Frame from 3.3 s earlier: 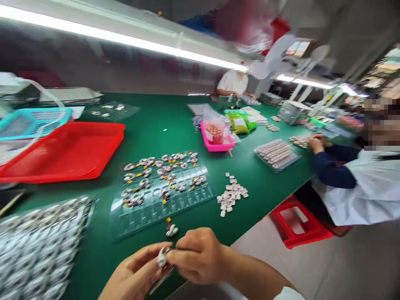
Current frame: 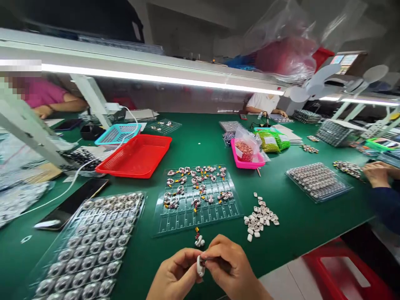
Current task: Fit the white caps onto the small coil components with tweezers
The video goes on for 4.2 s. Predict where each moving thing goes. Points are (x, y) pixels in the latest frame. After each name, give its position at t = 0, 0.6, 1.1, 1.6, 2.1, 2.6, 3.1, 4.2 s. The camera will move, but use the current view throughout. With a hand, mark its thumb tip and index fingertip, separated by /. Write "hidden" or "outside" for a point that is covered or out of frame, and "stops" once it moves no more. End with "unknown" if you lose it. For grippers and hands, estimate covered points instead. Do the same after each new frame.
white coil component: (201, 266) (202, 274) (204, 268) (203, 268) (203, 271) (203, 270) (200, 269) (200, 264)
metal tweezers: (214, 259) (214, 274) (217, 268) (216, 263) (213, 264) (210, 262) (212, 267) (234, 249)
right hand: (208, 264)/(201, 262) (211, 275)/(203, 277) (212, 271)/(206, 272) (210, 271)/(206, 272) (210, 270)/(207, 275) (209, 267)/(207, 275) (208, 270)/(202, 276) (225, 253)/(216, 250)

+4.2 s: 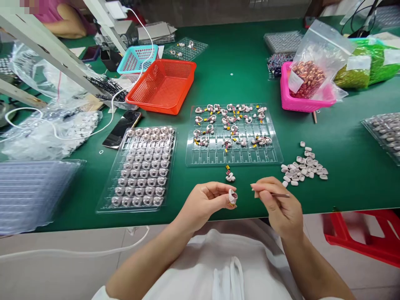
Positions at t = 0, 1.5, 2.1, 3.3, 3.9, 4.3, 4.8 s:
metal tweezers: (274, 194) (273, 210) (272, 211) (262, 216) (274, 247) (286, 233) (264, 198)
left hand: (237, 197)/(236, 193) (227, 196)/(232, 192) (229, 194)/(232, 191) (234, 196)/(235, 189) (229, 198)/(238, 191) (226, 195)/(234, 189) (231, 197)/(234, 195)
right hand: (260, 194)/(251, 190) (254, 209)/(253, 201) (255, 210)/(255, 201) (253, 214)/(254, 207) (246, 214)/(245, 205) (259, 214)/(261, 209) (253, 200)/(243, 195)

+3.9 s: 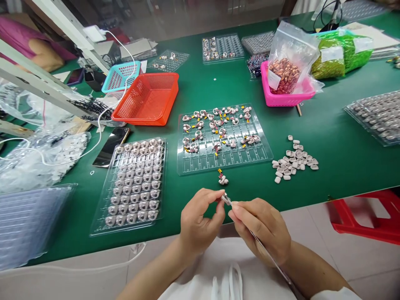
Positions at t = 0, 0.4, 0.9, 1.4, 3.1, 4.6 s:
metal tweezers: (262, 247) (274, 231) (255, 197) (244, 193) (242, 191) (249, 191)
left hand: (221, 202)/(228, 194) (217, 199)/(224, 193) (222, 201)/(225, 199) (224, 201)/(229, 194) (231, 208)/(237, 199) (227, 200)/(227, 195)
right hand: (236, 216)/(231, 208) (250, 215)/(247, 210) (244, 200)/(234, 198) (225, 201)/(230, 201) (225, 202)/(233, 199) (234, 202)/(231, 203)

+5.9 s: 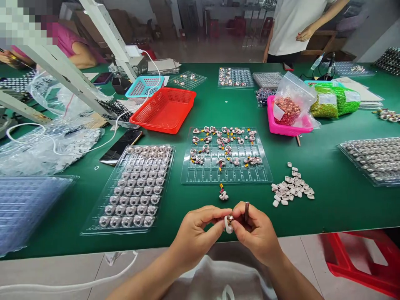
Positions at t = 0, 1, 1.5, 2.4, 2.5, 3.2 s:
white coil component: (229, 223) (224, 217) (225, 219) (216, 215) (221, 214) (232, 210)
metal tweezers: (246, 213) (237, 238) (242, 249) (260, 225) (264, 228) (295, 196)
left hand: (230, 223)/(235, 215) (229, 214)/(228, 214) (229, 216)/(228, 214) (224, 216)/(219, 224) (227, 217)/(221, 225) (240, 212)/(235, 217)
right hand: (231, 220)/(233, 223) (234, 223)/(227, 213) (234, 224)/(228, 220) (247, 226)/(246, 225) (248, 228)/(246, 227) (291, 195)/(287, 195)

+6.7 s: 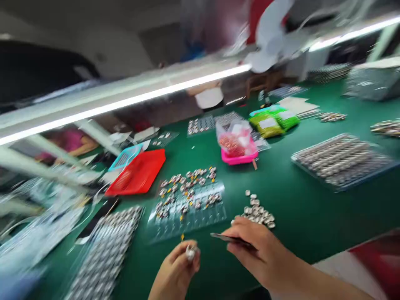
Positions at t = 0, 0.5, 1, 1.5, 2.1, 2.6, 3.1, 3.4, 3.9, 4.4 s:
white coil component: hidden (175, 281) (156, 292) (160, 278) (162, 278) (162, 278) (162, 277) (164, 280) (164, 287) (162, 293)
metal tweezers: (233, 240) (193, 280) (170, 289) (186, 264) (176, 286) (168, 292) (187, 274) (188, 279) (183, 286) (179, 280)
small white cap: (233, 223) (213, 241) (194, 259) (175, 275) hidden hidden (175, 278) (177, 274) (171, 287) (164, 288)
right hand: (230, 240)/(223, 243) (184, 282)/(178, 281) (167, 288)/(157, 289) (176, 274)/(173, 272) (177, 287)/(161, 277) (178, 288)/(156, 279) (178, 283)/(172, 278) (182, 283)/(174, 271) (178, 291)/(168, 286) (169, 289)/(163, 285)

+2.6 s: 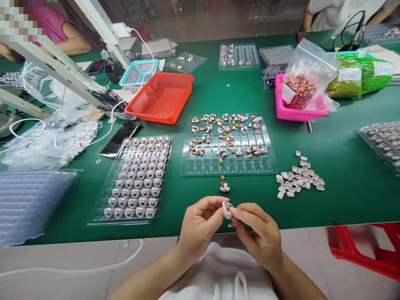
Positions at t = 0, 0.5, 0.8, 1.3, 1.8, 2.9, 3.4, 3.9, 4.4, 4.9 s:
white coil component: (227, 210) (225, 209) (230, 213) (227, 217) (228, 221) (232, 222) (233, 224) (235, 226) stops
metal tweezers: (238, 223) (257, 213) (253, 216) (250, 221) (249, 216) (250, 217) (248, 211) (254, 217) (251, 215) (253, 214)
small white cap: hidden (240, 212) (238, 209) (234, 218) (231, 219) (232, 215) (234, 216) (235, 218) stops
left hand: (232, 207)/(229, 204) (228, 206)/(228, 204) (232, 209)/(231, 207) (225, 215)/(229, 211) (226, 218)/(231, 216) (228, 218)/(237, 213) (229, 220)/(242, 214) (229, 222)/(244, 215) (225, 224)/(243, 213) (230, 224)/(245, 214)
right hand: (238, 220)/(230, 212) (241, 217)/(241, 213) (239, 216)/(240, 207) (238, 222)/(238, 219) (235, 220)/(231, 216) (236, 220)/(235, 217) (234, 220)/(233, 220) (237, 222)/(239, 226) (237, 223)/(237, 224) (239, 221)/(239, 222)

